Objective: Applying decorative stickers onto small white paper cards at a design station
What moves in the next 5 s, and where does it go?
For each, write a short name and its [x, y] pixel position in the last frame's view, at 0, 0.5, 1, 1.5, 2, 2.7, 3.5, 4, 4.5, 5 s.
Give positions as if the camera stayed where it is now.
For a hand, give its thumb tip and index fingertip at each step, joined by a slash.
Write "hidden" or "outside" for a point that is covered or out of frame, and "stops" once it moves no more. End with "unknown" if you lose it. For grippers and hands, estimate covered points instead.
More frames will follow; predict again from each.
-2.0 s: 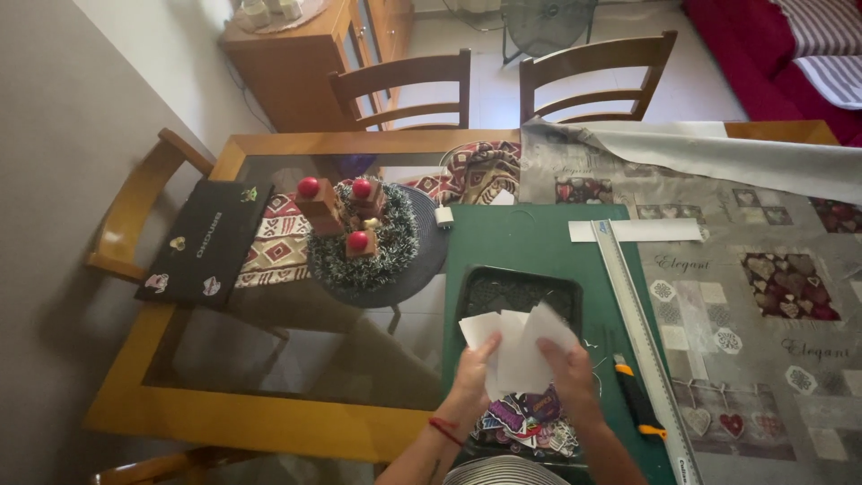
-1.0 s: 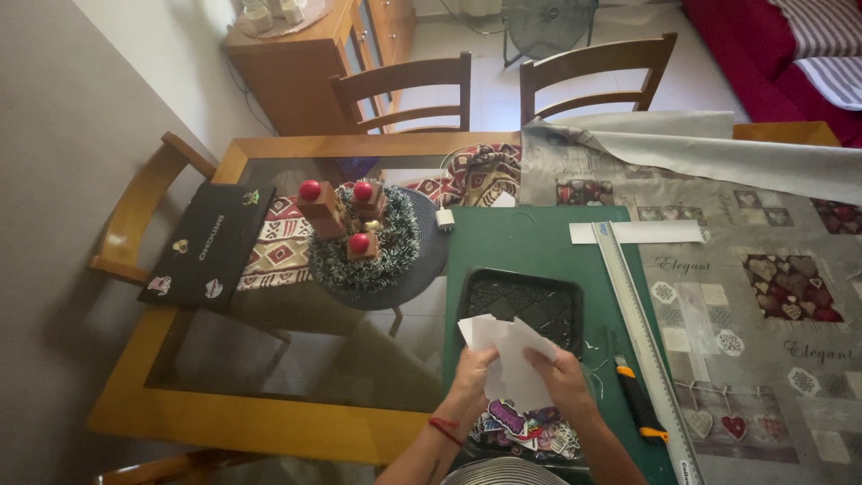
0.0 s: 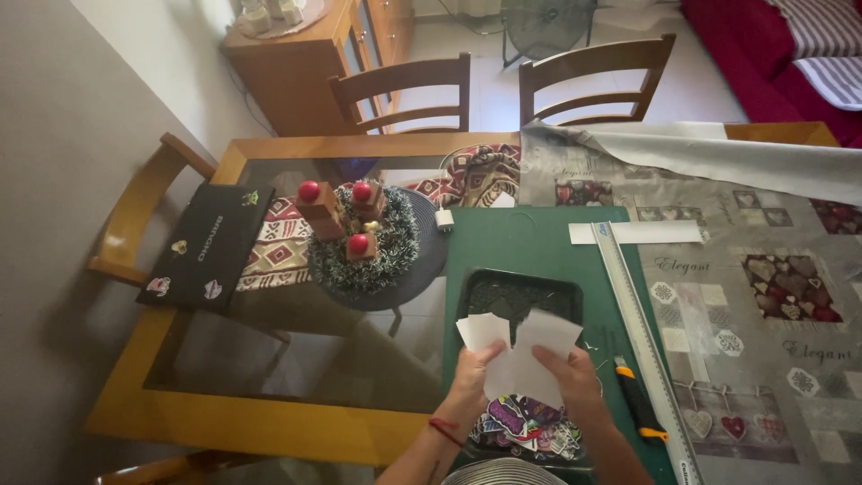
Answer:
stack of white paper cards: [520, 356] [514, 353] [515, 349] [521, 351] [514, 362] [518, 351] [518, 357] [522, 352] [537, 344] [526, 352]
left hand: [501, 340]/[498, 333] [502, 337]/[499, 331] [505, 339]/[499, 330] [501, 338]/[494, 330] [504, 345]/[502, 337] [507, 341]/[503, 331] [502, 340]/[497, 331] [500, 337]/[497, 335] [485, 329]/[502, 343] [504, 335]/[504, 334]
right hand: [534, 348]/[539, 343] [536, 347]/[532, 352] [535, 344]/[532, 351] [536, 346]/[547, 339] [525, 354]/[526, 351] [539, 343]/[538, 339] [530, 349]/[534, 345] [544, 341]/[542, 344] [559, 332]/[564, 335] [539, 341]/[540, 334]

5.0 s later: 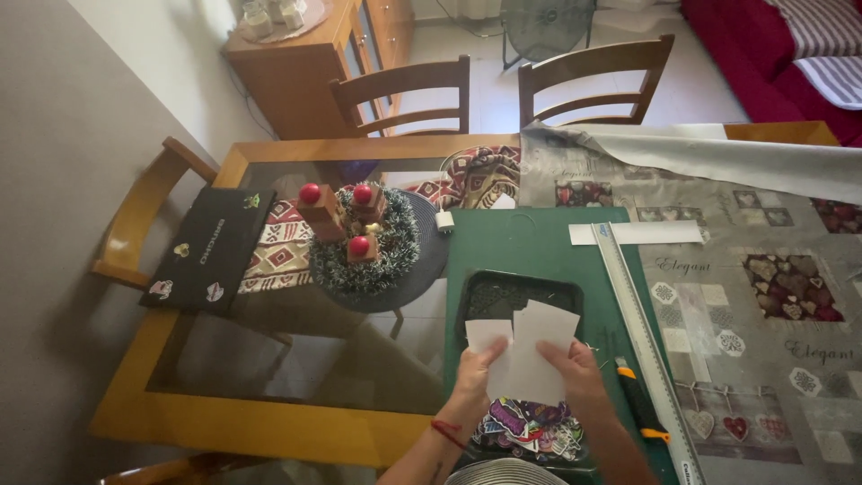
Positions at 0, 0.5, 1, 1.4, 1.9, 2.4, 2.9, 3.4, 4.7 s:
stack of white paper cards: [527, 353] [523, 366] [522, 414] [518, 405] [503, 402] [532, 290] [502, 269] [508, 292] [508, 292]
left hand: [504, 337]/[505, 336] [501, 338]/[525, 346] [527, 390]/[535, 396] [514, 390]/[529, 399] [520, 405]/[538, 409] [491, 369]/[510, 366] [479, 366]/[497, 365] [461, 353]/[465, 343] [503, 456]/[506, 398]
right hand: [540, 342]/[541, 335] [531, 352]/[552, 329] [530, 371]/[520, 362] [530, 369]/[520, 366] [521, 382]/[510, 375] [567, 291]/[569, 284] [529, 273]/[532, 268] [565, 321]/[557, 309] [551, 409]/[563, 384]

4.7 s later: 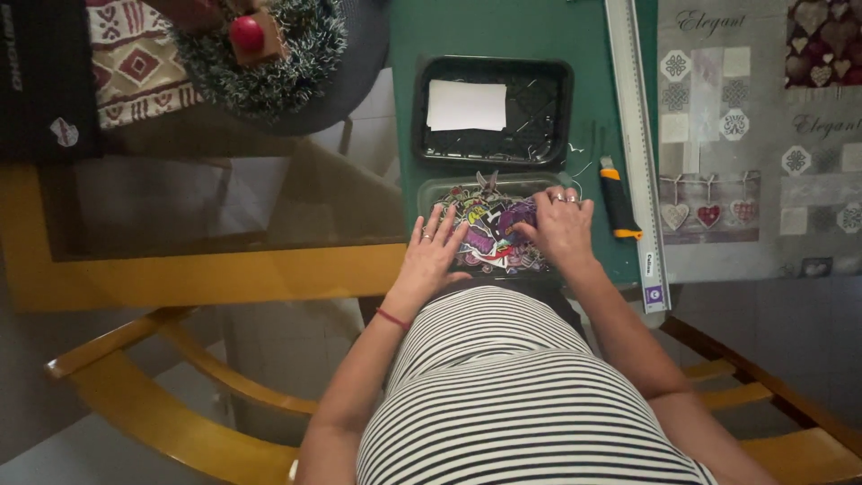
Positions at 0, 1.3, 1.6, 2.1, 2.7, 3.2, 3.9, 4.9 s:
black plastic tray: [492, 113] [492, 113] [492, 113] [492, 113] [493, 125] [479, 140] stops
bunch of purple stickers: [523, 216] [539, 216] [537, 222] [513, 164] [459, 130] [459, 121] [475, 138] [481, 149]
left hand: [468, 282]/[469, 225] [472, 254]/[472, 225] [497, 228]/[508, 205] [471, 142]/[505, 139] [476, 147]/[479, 126] [486, 147]/[486, 127] [484, 152]/[477, 140] [491, 165]/[486, 151]
right hand: [520, 229]/[536, 199] [534, 238]/[547, 219] [525, 242]/[536, 216] [498, 187]/[504, 163] [530, 127]/[558, 88] [535, 136]/[548, 103] [501, 155]/[494, 129] [506, 150]/[503, 155]

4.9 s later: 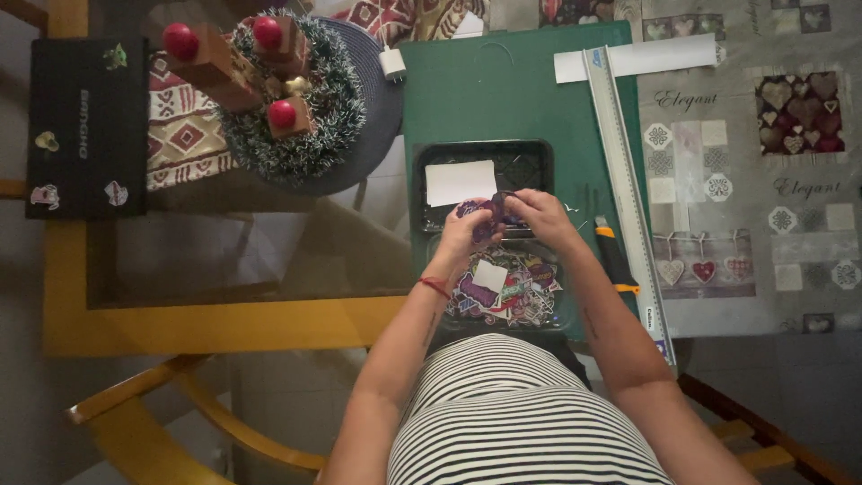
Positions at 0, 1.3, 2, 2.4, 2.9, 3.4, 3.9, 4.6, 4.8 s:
bunch of purple stickers: [478, 217] [481, 216] [474, 215] [475, 218] [480, 218] [482, 216] [450, 213] [475, 216] [488, 219]
round black-and-white face sticker: hidden hidden hidden hidden hidden [510, 191] [481, 187] [459, 193] [459, 193]
left hand: [493, 213]/[488, 201] [500, 209]/[492, 200] [488, 207]/[480, 199] [488, 211]/[482, 203] [496, 213]/[493, 202] [498, 208]/[496, 198] [462, 204]/[457, 200] [491, 207]/[483, 198] [507, 211]/[502, 202]
right hand: [507, 201]/[504, 205] [496, 201]/[499, 196] [519, 218]/[522, 191] [513, 207]/[518, 199] [511, 200]/[515, 183] [518, 192]/[523, 182] [486, 183]/[486, 177] [531, 187]/[530, 176] [504, 205]/[506, 203]

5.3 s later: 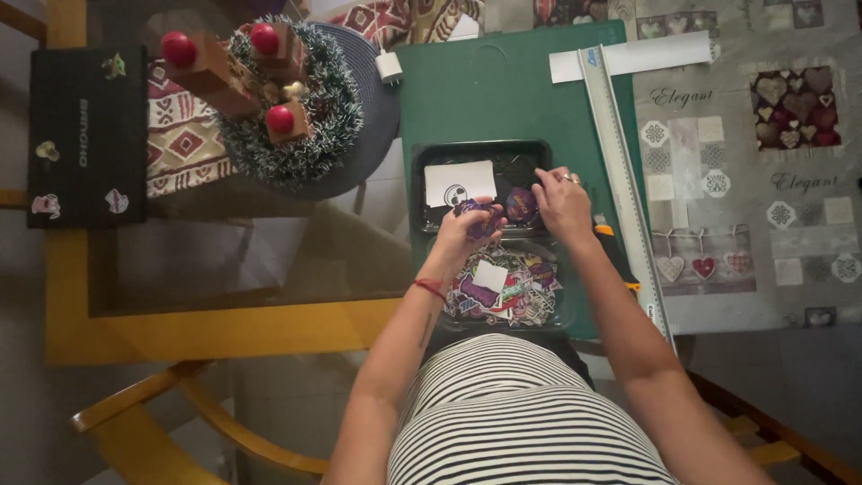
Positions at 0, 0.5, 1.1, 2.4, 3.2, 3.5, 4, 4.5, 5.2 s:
purple sticker with gold lettering: hidden hidden hidden hidden [537, 217] [525, 202] hidden hidden hidden
right hand: [535, 186]/[537, 172] [496, 217]/[501, 193] [519, 193]/[523, 173] [543, 281]/[537, 262] [545, 211]/[549, 207] [535, 190]/[539, 175] [487, 213]/[495, 195] [524, 198]/[527, 173] [518, 196]/[513, 187]

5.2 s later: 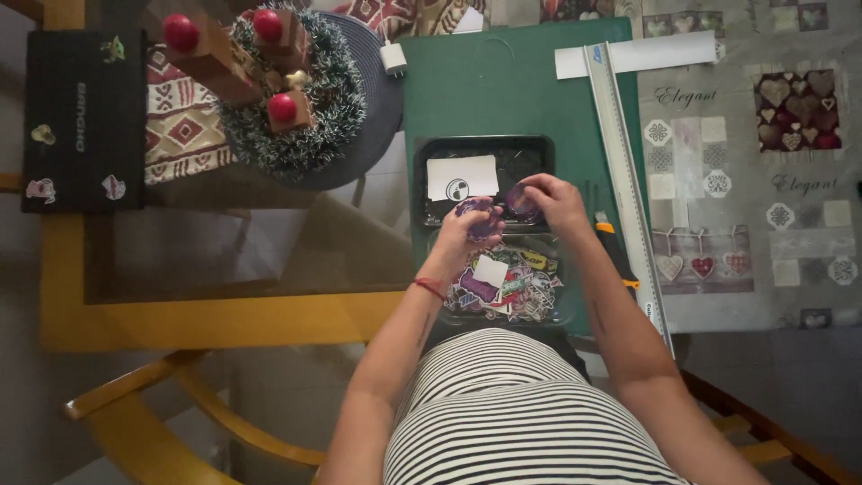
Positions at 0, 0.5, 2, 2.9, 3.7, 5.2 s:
left hand: [491, 215]/[490, 199] [511, 216]/[503, 201] [498, 217]/[490, 205] [506, 219]/[499, 202] stops
right hand: [524, 191]/[519, 182] [494, 210]/[500, 210] [502, 198]/[504, 195] [497, 211]/[505, 206] stops

